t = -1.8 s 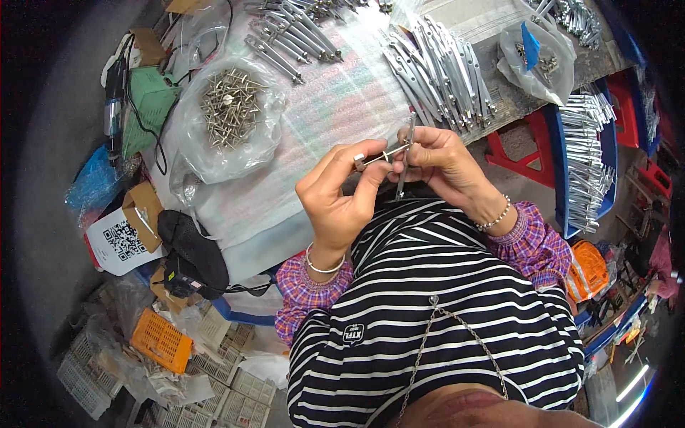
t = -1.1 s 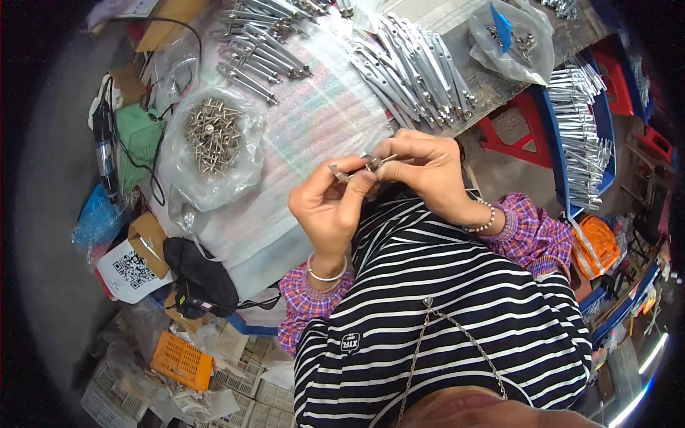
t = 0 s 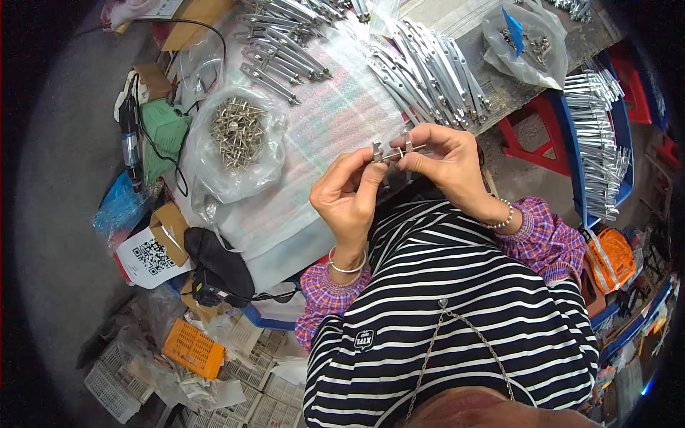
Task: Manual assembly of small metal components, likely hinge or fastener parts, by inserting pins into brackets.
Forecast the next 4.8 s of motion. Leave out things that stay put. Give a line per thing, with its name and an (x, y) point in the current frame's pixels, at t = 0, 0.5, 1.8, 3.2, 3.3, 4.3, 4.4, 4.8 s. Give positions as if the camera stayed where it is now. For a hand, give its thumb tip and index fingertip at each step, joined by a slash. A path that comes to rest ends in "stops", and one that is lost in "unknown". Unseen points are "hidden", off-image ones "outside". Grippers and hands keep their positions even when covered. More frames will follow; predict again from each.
silver metal compass leg: (409, 148) (401, 156) (397, 163) (385, 154) (383, 151) (381, 154) stops
threaded pin with thumbwheel: (399, 153) (388, 152) (385, 159) (376, 145) (375, 144) (369, 152) stops
left hand: (379, 162)/(372, 152) (381, 160)/(375, 148) (378, 166)/(371, 155) (373, 153)/(366, 140) (371, 152)/(363, 139) (370, 143)/(363, 158) (367, 144)/(359, 160) (374, 147)/(369, 152)
right hand: (401, 163)/(399, 146) (395, 161)/(391, 143) (394, 164)/(392, 151) (390, 164)/(387, 147) (389, 168)/(386, 152) (389, 180)/(387, 165) (389, 182)/(387, 167) (389, 176)/(385, 162)

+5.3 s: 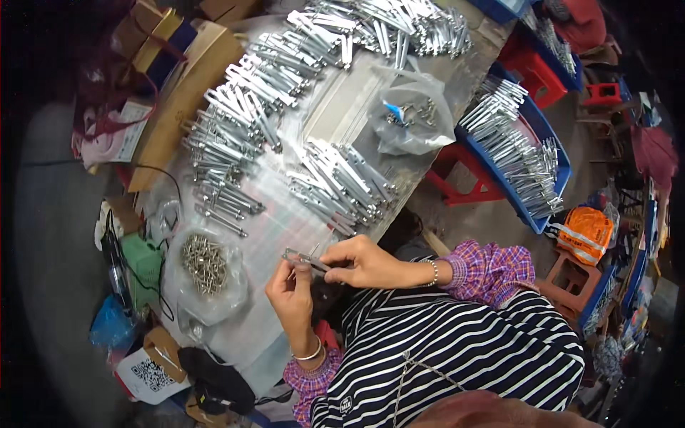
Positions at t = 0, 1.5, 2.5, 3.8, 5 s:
silver metal compass leg: hidden hidden hidden (244, 319) (200, 319)
left hand: (303, 262)/(304, 263) (155, 341)/(154, 348) (172, 384)/(166, 379) (251, 325)/(239, 318) (205, 320)/(196, 321)
right hand: (329, 280)/(321, 267) (359, 62)/(338, 48) (352, 253)/(329, 254) (356, 250)/(332, 250) (343, 262)/(322, 263)

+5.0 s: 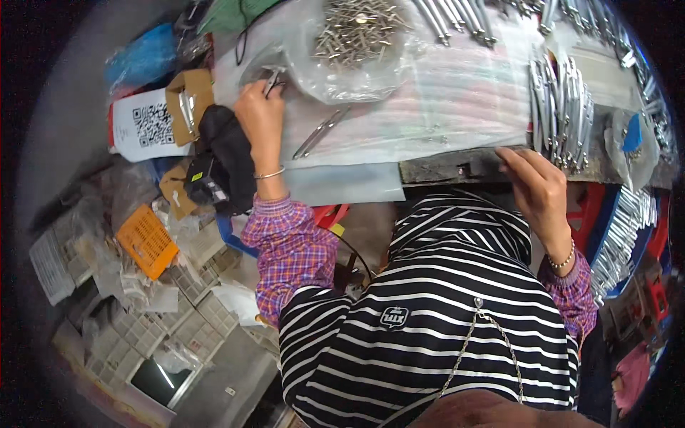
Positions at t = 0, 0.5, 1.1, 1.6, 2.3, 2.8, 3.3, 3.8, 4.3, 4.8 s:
silver metal compass leg: (272, 82) (267, 82) (252, 109) (408, 108) (445, 129) (459, 157) (482, 151) (527, 155) (488, 169) (495, 174)
small metal pivot nut: hidden hidden hidden (437, 124) (474, 148) (472, 161) (470, 152) (469, 143) (481, 156) (484, 160)
left hand: (276, 87)/(265, 82) (269, 83)/(261, 80) (271, 103)/(269, 92) (437, 127)/(439, 113) (473, 155)/(470, 145) (466, 165)/(477, 154) (478, 161)/(479, 148) (467, 143)/(468, 136) (483, 152)/(481, 147) (485, 156)/(485, 154)
right hand: (515, 167)/(505, 149) (507, 160)/(501, 143) (466, 130)/(452, 118) (486, 145)/(477, 138) (488, 157)/(481, 141) (485, 162)/(475, 144) (503, 155)/(502, 141) (541, 134)/(520, 109) (512, 183)/(506, 165) (513, 185)/(512, 167)

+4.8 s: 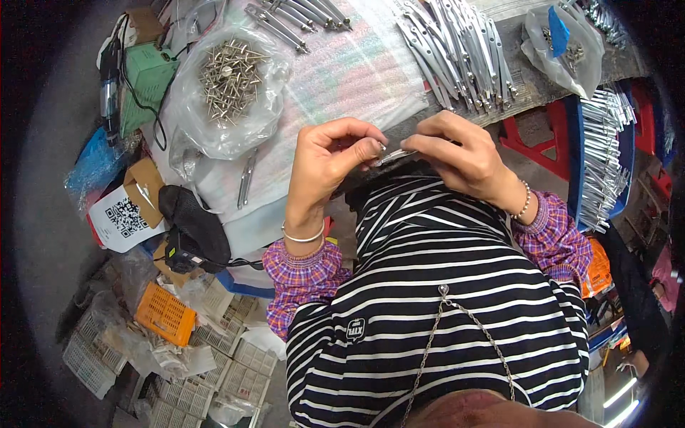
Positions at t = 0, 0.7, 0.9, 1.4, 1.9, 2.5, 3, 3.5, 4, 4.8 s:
silver metal compass leg: (400, 155) (397, 174) (397, 176) (391, 172) (390, 167) (386, 155) (380, 157) (368, 159) (314, 181) (303, 166)
small metal pivot nut: (382, 147) (395, 169) (394, 171) (389, 168) (388, 160) (380, 151) (372, 153) (364, 153) (305, 173) (294, 159)
left hand: (381, 144)/(382, 140) (390, 166)/(390, 163) (386, 173)/(387, 164) (381, 172)/(384, 164) (380, 160)/(384, 150) (384, 164)/(377, 146) (373, 161)/(369, 149) (361, 156)/(359, 146) (305, 179)/(306, 164) (294, 164)/(294, 150)
right hand: (430, 156)/(413, 141) (427, 184)/(413, 166) (424, 178)/(411, 160) (422, 175)/(408, 158) (419, 167)/(409, 153) (398, 163)/(400, 149) (388, 165)/(390, 153) (379, 170)/(378, 155) (266, 56)/(257, 49) (298, 106)/(283, 92)

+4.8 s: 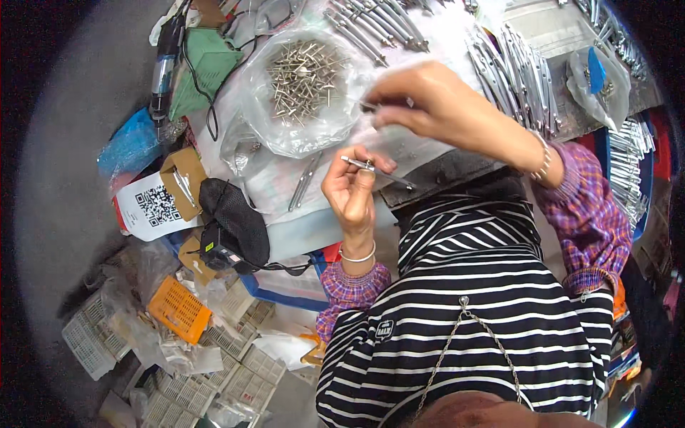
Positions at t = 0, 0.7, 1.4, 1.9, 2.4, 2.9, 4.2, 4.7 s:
silver metal compass leg: (377, 172) (404, 179) (411, 172) (351, 171) (392, 164) (384, 165) (486, 18) (494, 31)
threaded pin with thumbwheel: (368, 107) (419, 180) (424, 174) (371, 182) hidden hidden hidden hidden
left hand: (369, 169)/(369, 156) (410, 173)/(402, 165) (408, 174)/(406, 166) (367, 168)/(366, 170) (397, 166)/(395, 153) (378, 162)/(383, 152) (495, 21)/(495, 16) (498, 32)/(503, 28)
right hand: (385, 113)/(371, 97) (438, 195)/(428, 177) (441, 187)/(432, 168) (476, 139)/(473, 127) (487, 155)/(486, 141) (464, 176)/(463, 162) (514, 149)/(507, 145) (517, 146)/(511, 142)

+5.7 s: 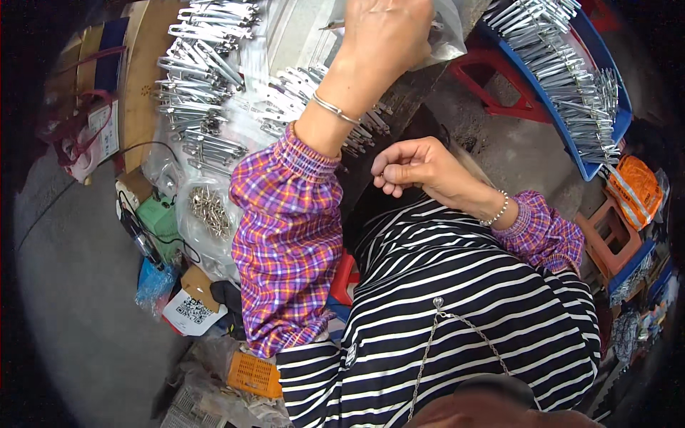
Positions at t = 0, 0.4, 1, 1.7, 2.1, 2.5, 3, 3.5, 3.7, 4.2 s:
silver metal compass leg: (348, 24) (315, 32) (253, 168) (278, 210) (294, 208) (306, 214) (284, 219) (272, 221) (280, 214) (301, 211)
threaded pin with thumbwheel: hidden hidden (281, 195) (298, 233) (309, 227) (304, 228) (297, 229) (291, 230) (301, 224) hidden
silver metal compass leg: hidden hidden hidden hidden hidden hidden hidden (300, 152) (323, 183) (351, 208)
small metal pivot nut: hidden hidden (288, 158) (306, 200) (323, 199) (330, 202) (301, 206) (292, 209) (300, 201) (323, 196)
left hand: (411, 15)/(409, 17) (405, 6)/(416, 3) (284, 161)/(280, 156) (307, 206)/(303, 192) (317, 204)/(311, 195) (325, 205)/(320, 198) (302, 213)/(297, 208) (293, 213)/(286, 208) (300, 205)/(294, 200) (320, 201)/(313, 196)
right hand: (386, 172)/(376, 170) (395, 162)/(384, 155) (361, 175)/(353, 169) (332, 194)/(325, 185) (330, 196)/(325, 185) (334, 199)/(327, 187) (308, 161)/(298, 142) (304, 158)/(305, 142) (317, 179)/(315, 171) (343, 196)/(336, 192)

